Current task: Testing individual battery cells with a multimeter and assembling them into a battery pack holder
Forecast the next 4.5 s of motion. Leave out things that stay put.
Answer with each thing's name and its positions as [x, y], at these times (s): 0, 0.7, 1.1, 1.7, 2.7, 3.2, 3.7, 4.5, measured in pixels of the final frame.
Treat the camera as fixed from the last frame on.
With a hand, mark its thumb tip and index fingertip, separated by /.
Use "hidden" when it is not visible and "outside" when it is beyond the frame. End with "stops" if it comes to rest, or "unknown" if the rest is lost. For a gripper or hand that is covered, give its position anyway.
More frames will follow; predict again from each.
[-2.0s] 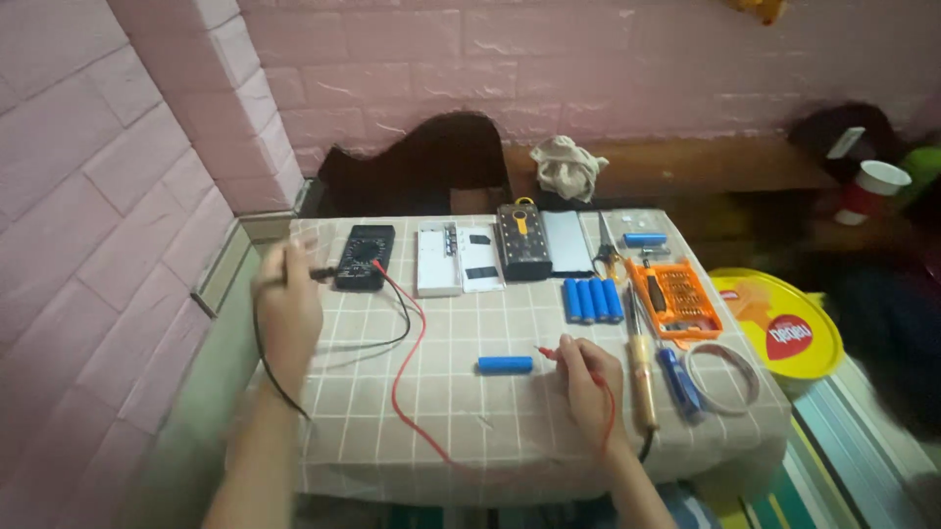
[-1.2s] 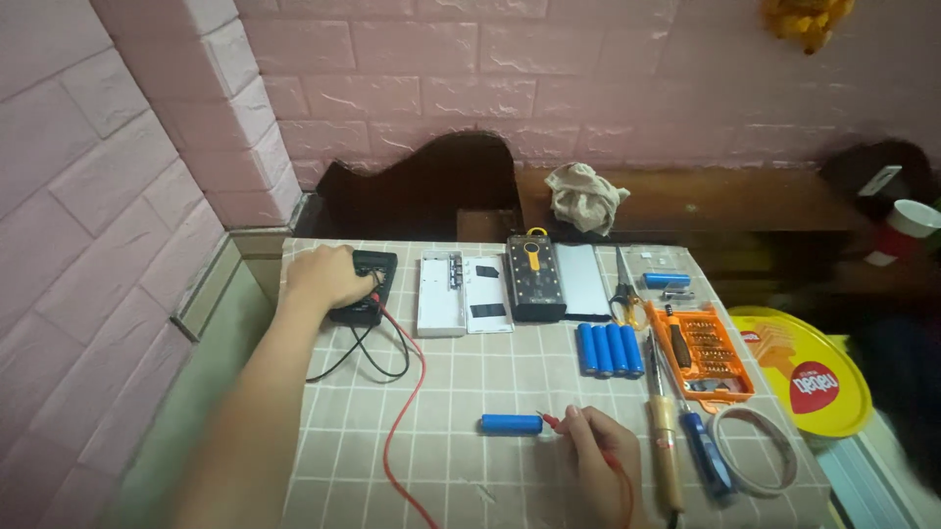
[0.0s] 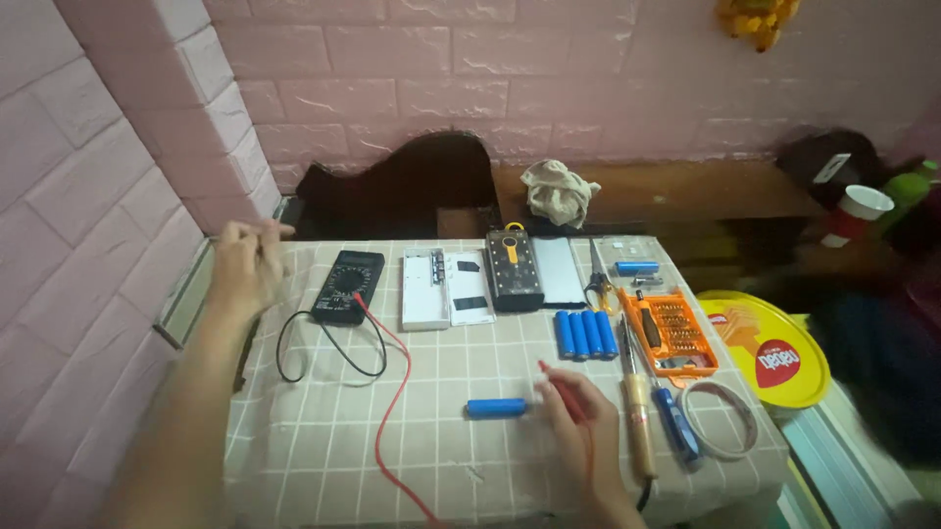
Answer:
black multimeter probe: [273, 235] [400, 346] [391, 372] [392, 369] hidden hidden [378, 367] [378, 367]
red multimeter probe: [559, 386] [425, 356] [400, 374] [407, 370] hidden hidden [420, 379] [420, 379]
white battery holder case: [425, 289] [425, 289] [425, 289] [425, 289] [423, 284] [439, 280] [483, 397] [483, 412]
blue battery cell: [496, 407] [496, 407] [496, 407] [501, 400] [549, 338] stops
left hand: [275, 229]/[286, 238] [404, 400]/[421, 354] [395, 407]/[403, 359] [399, 396]/[395, 360] [453, 324]/[429, 273] [454, 328]/[386, 239] [489, 475]/[431, 361] [449, 454]/[450, 395]
right hand: [544, 392]/[540, 376] [423, 410]/[418, 346] [415, 427]/[421, 351] [516, 422]/[508, 382] [533, 356]/[548, 348] [540, 373]/[539, 365] [547, 379]/[552, 354] [501, 403]/[512, 364]

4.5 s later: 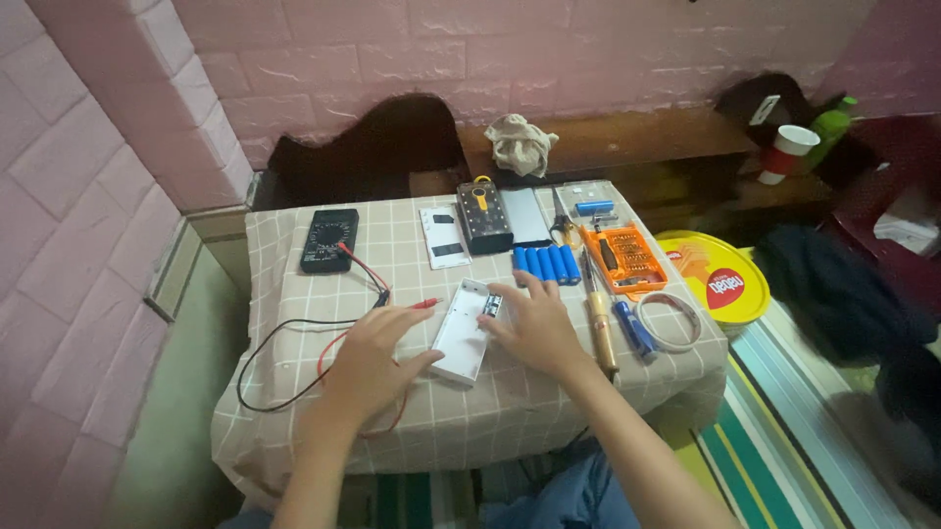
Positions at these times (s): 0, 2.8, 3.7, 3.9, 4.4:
blue battery cell: [520, 264] [414, 308] [472, 299] [445, 336] [442, 341]
left hand: [437, 359]/[434, 309] [402, 346]/[397, 308] [483, 379]/[425, 304] [478, 384]/[419, 315] [476, 384]/[439, 326]
right hand: [478, 319]/[486, 287] [505, 318]/[511, 279] [492, 295]/[492, 277] [463, 321]/[461, 311] [456, 337]/[454, 323]

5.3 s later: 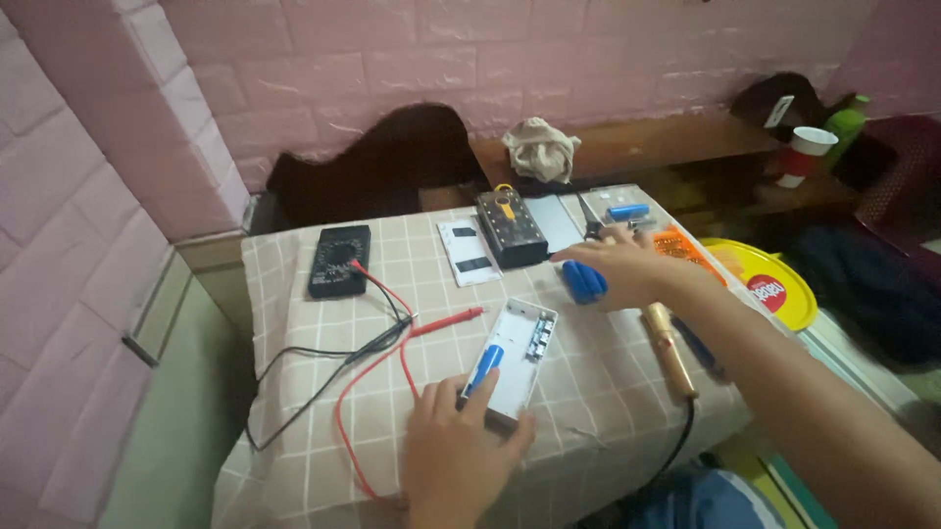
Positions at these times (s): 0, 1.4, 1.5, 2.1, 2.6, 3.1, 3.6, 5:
blue battery cell: [576, 281] [517, 328] [517, 328] [508, 328] [524, 315] [500, 378] [506, 362] [588, 331]
right hand: [588, 308]/[555, 260] [507, 363]/[515, 315] [508, 363]/[515, 314] [504, 361]/[518, 294] [519, 350]/[526, 287] [495, 411]/[492, 336] [506, 396]/[499, 320] [605, 287]/[567, 258]

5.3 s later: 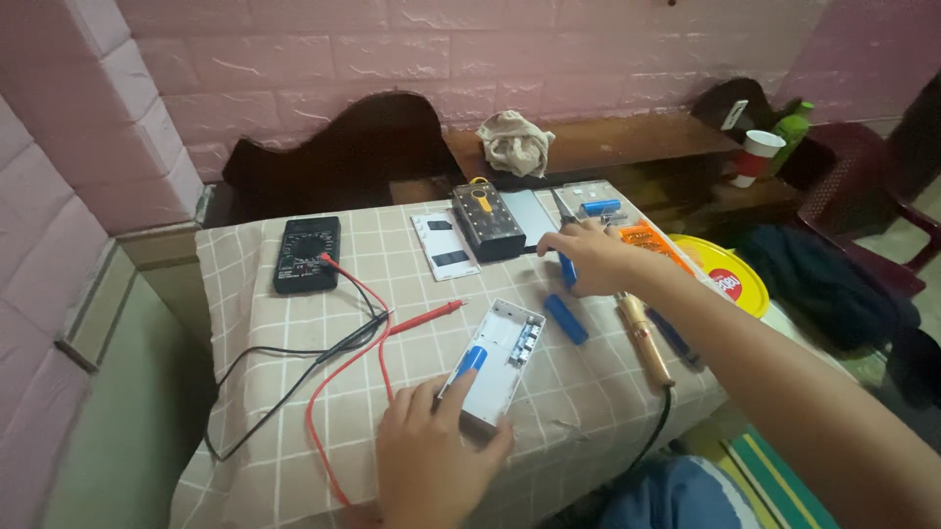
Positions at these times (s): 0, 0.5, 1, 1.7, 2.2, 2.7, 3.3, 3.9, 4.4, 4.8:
blue battery cell: [568, 269] [507, 278] [504, 312] [492, 327] [500, 331] [495, 335] stops
left hand: [508, 424]/[472, 372] [499, 423]/[469, 374] [503, 424]/[470, 372] [503, 420]/[469, 373] [508, 423]/[469, 374] [505, 422]/[468, 373] [504, 422]/[468, 378] [504, 432]/[468, 379] [500, 430]/[455, 359] [502, 426]/[459, 365]
right hand: [577, 288]/[539, 253] [520, 310]/[511, 246] [528, 280]/[508, 306] [510, 302]/[508, 296] [517, 307]/[513, 296] [508, 347]/[487, 318] [496, 362]/[480, 324] [499, 350]/[485, 327] [511, 321]/[490, 308] [506, 310]/[496, 297]

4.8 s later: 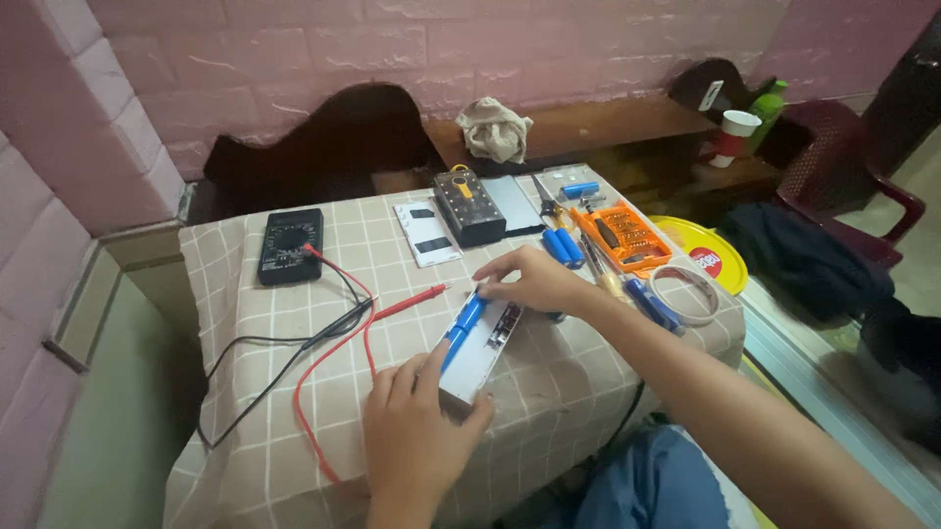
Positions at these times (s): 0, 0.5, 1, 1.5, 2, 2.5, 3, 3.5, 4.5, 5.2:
blue battery cell: [556, 314] [556, 314] [544, 300] [493, 301] [480, 316] [484, 311] [476, 313] [473, 316] hidden [482, 319]
blue battery cell: [570, 245] [570, 245] [570, 245] [570, 245] [570, 245] [570, 245] [562, 237] [502, 247] [451, 362] [459, 360]
left hand: [485, 400]/[443, 344] [482, 398]/[432, 327] [482, 393]/[435, 324] [478, 394]/[426, 318] [483, 394]/[428, 320] [481, 392]/[429, 321] [482, 393]/[429, 322] [480, 396]/[429, 321] [481, 397]/[429, 322] [482, 398]/[435, 327]
right hand: [487, 290]/[478, 278] [545, 248]/[554, 237] [526, 281]/[531, 266] [499, 291]/[497, 265] [489, 345]/[471, 347] [481, 326]/[473, 269] [576, 249]/[560, 224] [518, 262]/[501, 219] [477, 363]/[452, 359] [512, 319]/[495, 300]

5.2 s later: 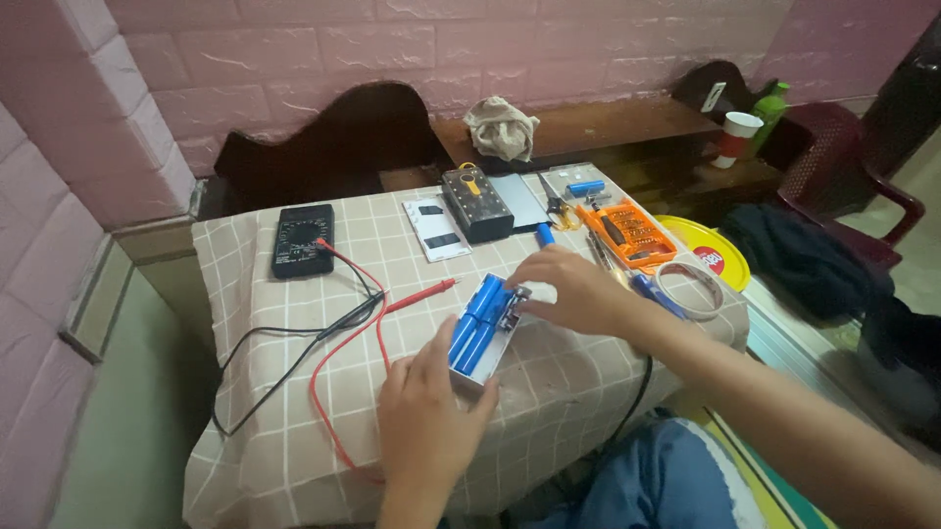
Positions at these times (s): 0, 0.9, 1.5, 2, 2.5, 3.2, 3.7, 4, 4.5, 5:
blue battery cell: [545, 235] [545, 233] [527, 271] [514, 291] [498, 316] [485, 353] [489, 355] [487, 351] [517, 339] [549, 341]
blue battery cell: [473, 347] [468, 338] [470, 338] [466, 343] [468, 340] [469, 340] [474, 341] [471, 342] [485, 336] [507, 335]
left hand: [493, 386]/[448, 317] [493, 382]/[476, 343] [494, 382]/[477, 342] [498, 383]/[479, 351] [496, 382]/[476, 346] [494, 383]/[470, 337] [490, 380]/[462, 339] [494, 383]/[459, 330] [447, 360]/[405, 307] [502, 380]/[440, 301]
right hand: [522, 309]/[505, 291] [549, 257]/[542, 250] [544, 229]/[531, 245] [490, 335]/[484, 335] [500, 303]/[493, 304] [493, 325]/[502, 325] [506, 329]/[505, 333] [510, 299]/[506, 251] [536, 317]/[508, 263] [516, 345]/[507, 253]

